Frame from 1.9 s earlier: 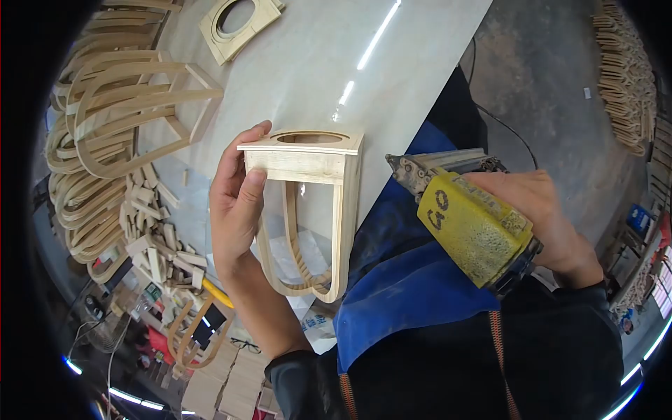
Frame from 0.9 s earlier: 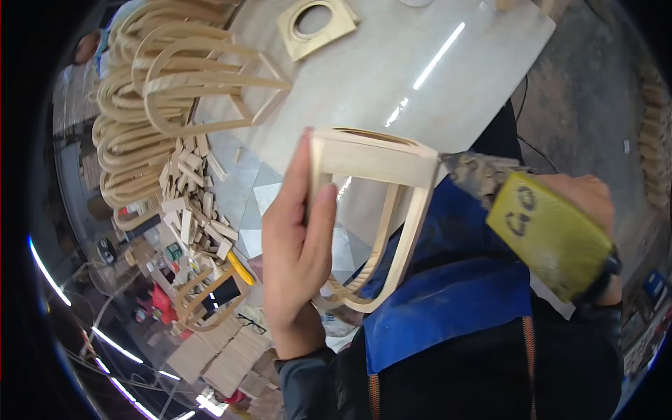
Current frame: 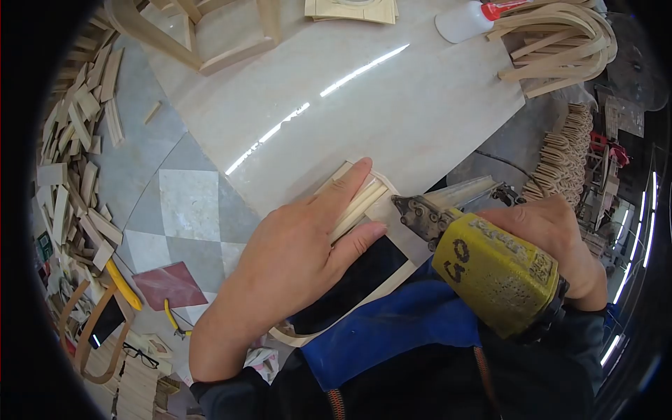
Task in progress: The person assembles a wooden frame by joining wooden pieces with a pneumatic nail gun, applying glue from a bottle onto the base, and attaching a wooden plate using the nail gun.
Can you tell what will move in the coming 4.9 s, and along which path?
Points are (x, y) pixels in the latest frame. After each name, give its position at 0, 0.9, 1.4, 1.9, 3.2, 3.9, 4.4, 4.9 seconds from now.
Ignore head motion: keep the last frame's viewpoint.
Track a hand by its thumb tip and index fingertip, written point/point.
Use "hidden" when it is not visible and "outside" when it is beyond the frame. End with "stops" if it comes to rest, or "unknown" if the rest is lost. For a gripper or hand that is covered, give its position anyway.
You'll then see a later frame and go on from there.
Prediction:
wooden frame with arched legs and round-hole plate: (368, 247) (361, 236) (363, 239) (363, 241) (374, 248) (359, 265) (309, 239) (345, 242)
yellow pneumatic nail gun: (485, 262) (476, 263) (476, 274) (477, 266) (481, 267) (476, 247) (473, 258) (467, 256)
left hand: (375, 228)/(356, 170) (374, 216)/(354, 162) (371, 219)/(358, 164) (379, 214)/(355, 165) (365, 235)/(372, 184) (347, 249)/(346, 201) (297, 193)/(279, 158) (281, 221)/(265, 203)
right hand: (485, 257)/(475, 223) (481, 245)/(472, 216) (482, 252)/(472, 219) (484, 247)/(474, 219) (473, 287)/(481, 261) (473, 265)/(474, 246) (469, 273)/(469, 258) (467, 279)/(477, 257)

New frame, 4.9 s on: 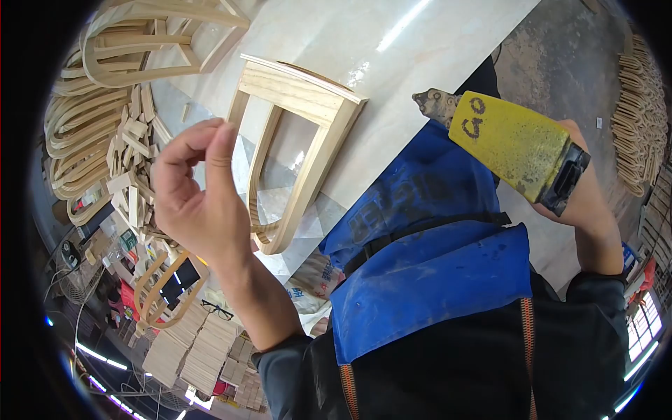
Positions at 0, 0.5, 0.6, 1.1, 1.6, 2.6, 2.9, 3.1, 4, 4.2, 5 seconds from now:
wooden frame with arched legs and round-hole plate: (292, 142) (292, 142) (292, 142) (292, 139) (329, 184) (318, 124) (308, 100) (306, 95) (311, 109) (313, 113) (306, 102)
yellow pneumatic nail gun: (504, 145) (500, 142) (499, 141) (499, 145) (516, 178) (436, 65) (413, 50) (389, 34) (408, 62) (406, 66) (387, 46)
left hand: (216, 127)/(208, 120) (245, 141)/(250, 144) (246, 147)/(248, 146) (306, 155)/(285, 113) (293, 154)/(287, 108) (323, 93)/(298, 71) (322, 82)/(296, 65) (321, 81)/(296, 65) (320, 95)/(295, 77) (320, 98)/(297, 79) (306, 87)/(290, 69)
right hand: (514, 183)/(516, 144) (511, 183)/(507, 138) (512, 178)/(509, 137) (504, 183)/(499, 143) (494, 201)/(479, 147) (438, 95)/(391, 39) (421, 60)/(384, 30) (398, 40)/(366, 19) (409, 69)/(387, 40) (407, 70)/(381, 38) (395, 26)/(373, 14)

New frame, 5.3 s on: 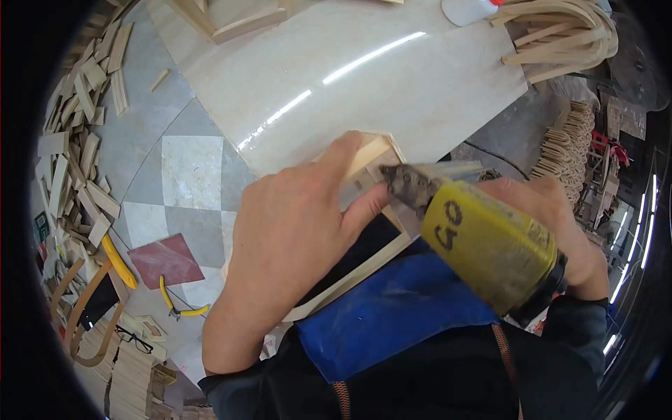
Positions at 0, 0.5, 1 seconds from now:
wooden frame with arched legs and round-hole plate: (362, 220) (362, 254) (391, 269)
yellow pneumatic nail gun: (480, 237) (494, 246) (475, 214)
left hand: (373, 200)/(342, 155) (387, 226)/(355, 182) (395, 276)/(373, 231)
right hand: (473, 254)/(465, 216) (482, 268)/(490, 245) (462, 240)/(467, 223)

